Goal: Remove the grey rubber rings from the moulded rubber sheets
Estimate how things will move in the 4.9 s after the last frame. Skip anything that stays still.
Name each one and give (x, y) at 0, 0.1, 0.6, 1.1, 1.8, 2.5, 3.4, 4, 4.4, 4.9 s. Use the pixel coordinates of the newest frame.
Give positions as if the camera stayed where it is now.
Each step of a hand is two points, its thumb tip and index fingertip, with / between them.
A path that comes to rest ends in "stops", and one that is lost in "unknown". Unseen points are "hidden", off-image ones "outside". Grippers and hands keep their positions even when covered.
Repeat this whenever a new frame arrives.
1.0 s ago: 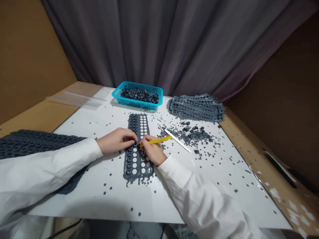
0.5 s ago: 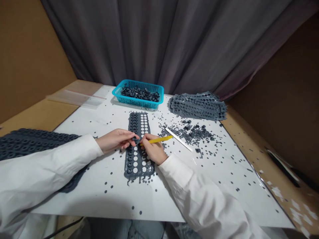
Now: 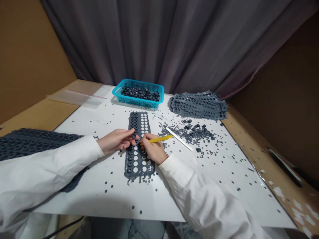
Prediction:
yellow craft knife: (156, 140) (155, 139) (154, 140) (154, 140) (157, 138) (155, 137) (150, 127) (153, 129) (153, 129) (160, 132)
handful of grey rubber rings: (133, 136) (130, 133) hidden hidden hidden hidden hidden hidden hidden (131, 130)
left hand: (135, 130)/(138, 137) (132, 129)/(135, 131) (137, 144)/(138, 144) (134, 127)/(134, 128) (137, 138)/(137, 138) (137, 137)/(137, 140) (137, 139)/(137, 140) (136, 140)/(136, 144) (134, 125)/(134, 127) (134, 127)/(134, 130)
right hand: (144, 139)/(142, 145) (143, 139)/(142, 145) (143, 139)/(144, 146) (143, 139)/(143, 146) (144, 136)/(142, 141) (144, 136)/(144, 142) (141, 132)/(142, 138) (143, 132)/(142, 139) (143, 132)/(142, 138) (145, 131)/(142, 133)

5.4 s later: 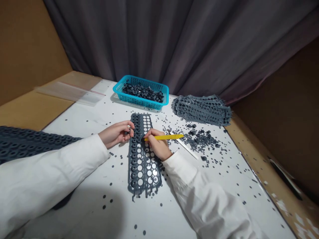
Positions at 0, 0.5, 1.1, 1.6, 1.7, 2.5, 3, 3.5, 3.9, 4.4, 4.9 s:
yellow craft knife: (163, 137) (158, 136) (160, 136) (163, 134) (161, 134) (158, 132) (160, 132) (160, 123) (161, 126) (151, 137) (154, 137)
handful of grey rubber rings: (127, 131) hidden hidden hidden hidden hidden (134, 128) (126, 123) (129, 125) (130, 129) (130, 130)
left hand: (130, 131)/(134, 128) (137, 133)/(136, 135) (141, 142)/(141, 144) (138, 129)/(138, 130) (139, 133)/(142, 132) (141, 129)/(140, 132) (140, 123)/(139, 128) (133, 119)/(129, 121) (136, 119)/(135, 123) (136, 117)/(139, 126) (138, 120)/(143, 124)
right hand: (149, 136)/(145, 139) (146, 136)/(146, 143) (147, 136)/(146, 142) (148, 133)/(145, 137) (148, 133)/(145, 136) (146, 132)/(146, 139) (147, 132)/(144, 136) (147, 126)/(145, 130) (147, 124)/(145, 126) (137, 128)/(148, 125) (139, 126)/(149, 125)

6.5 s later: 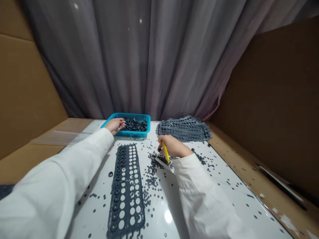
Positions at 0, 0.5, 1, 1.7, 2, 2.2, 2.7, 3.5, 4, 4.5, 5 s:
yellow craft knife: (165, 151) (170, 144) (160, 135) (141, 152) (136, 156) (135, 157) (135, 157) (141, 156) (136, 159) stops
grey moulded rubber sheet: (127, 182) (127, 182) (127, 182) (125, 193) stops
left hand: (121, 116)/(123, 116) (122, 111)/(123, 111) (129, 144)/(128, 143) outside (114, 184)/(116, 183) (118, 177)/(119, 174) (122, 175)/(123, 173) (123, 175)/(125, 172) (122, 175)/(125, 172) (124, 173)/(122, 176) (122, 157)/(119, 161)
right hand: (161, 153)/(162, 146) (165, 146)/(169, 142) (152, 134)/(149, 138) (134, 155)/(135, 159) (130, 160)/(130, 165) (130, 162)/(130, 166) (130, 161)/(130, 166) (131, 160)/(132, 165) (128, 162)/(129, 167) stops

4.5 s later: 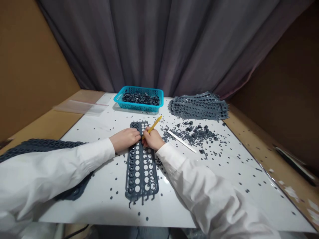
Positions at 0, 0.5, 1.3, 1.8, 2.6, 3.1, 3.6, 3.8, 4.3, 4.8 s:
left hand: (138, 140)/(137, 143) (137, 126)/(134, 130) (134, 126)/(135, 128) (144, 123)/(144, 129) (137, 128)/(136, 128) (136, 137)/(138, 136) (138, 131)/(138, 133) (133, 119)/(131, 120) (135, 122)/(134, 126) (139, 135)/(140, 136)

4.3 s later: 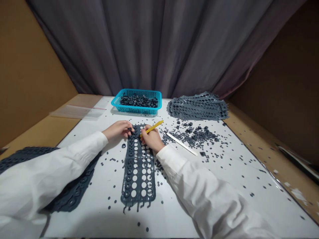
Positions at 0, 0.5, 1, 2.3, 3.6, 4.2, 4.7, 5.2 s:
yellow craft knife: (152, 129) (151, 128) (151, 128) (150, 124) (149, 122) (151, 120) (151, 121) (148, 122)
handful of grey rubber rings: (130, 130) hidden hidden hidden hidden (128, 120) (134, 124) (130, 116)
left hand: (133, 126)/(133, 130) (138, 139)/(138, 140) (131, 119)/(130, 121) (137, 133)/(136, 135) (137, 131)/(139, 132) (134, 121)/(135, 120) (136, 128)/(138, 126) (136, 128)/(138, 129)
right hand: (142, 130)/(144, 133) (143, 131)/(144, 134) (142, 130)/(144, 133) (142, 128)/(143, 130) (142, 125)/(142, 127) (142, 121)/(142, 125) stops

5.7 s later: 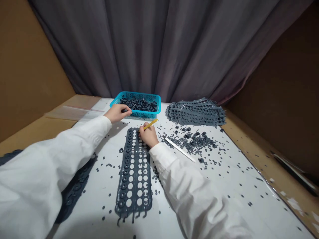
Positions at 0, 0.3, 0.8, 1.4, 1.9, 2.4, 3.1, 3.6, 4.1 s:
handful of grey rubber rings: (124, 110) (133, 114) (132, 98) hidden hidden hidden hidden hidden hidden
left hand: (132, 115)/(132, 116) (138, 110)/(136, 116) (137, 91)/(138, 94) (130, 119)/(128, 119) (130, 131)/(134, 130) (131, 132)/(135, 130) (132, 132)/(134, 132) (132, 132)/(135, 131) (133, 132)/(131, 133)

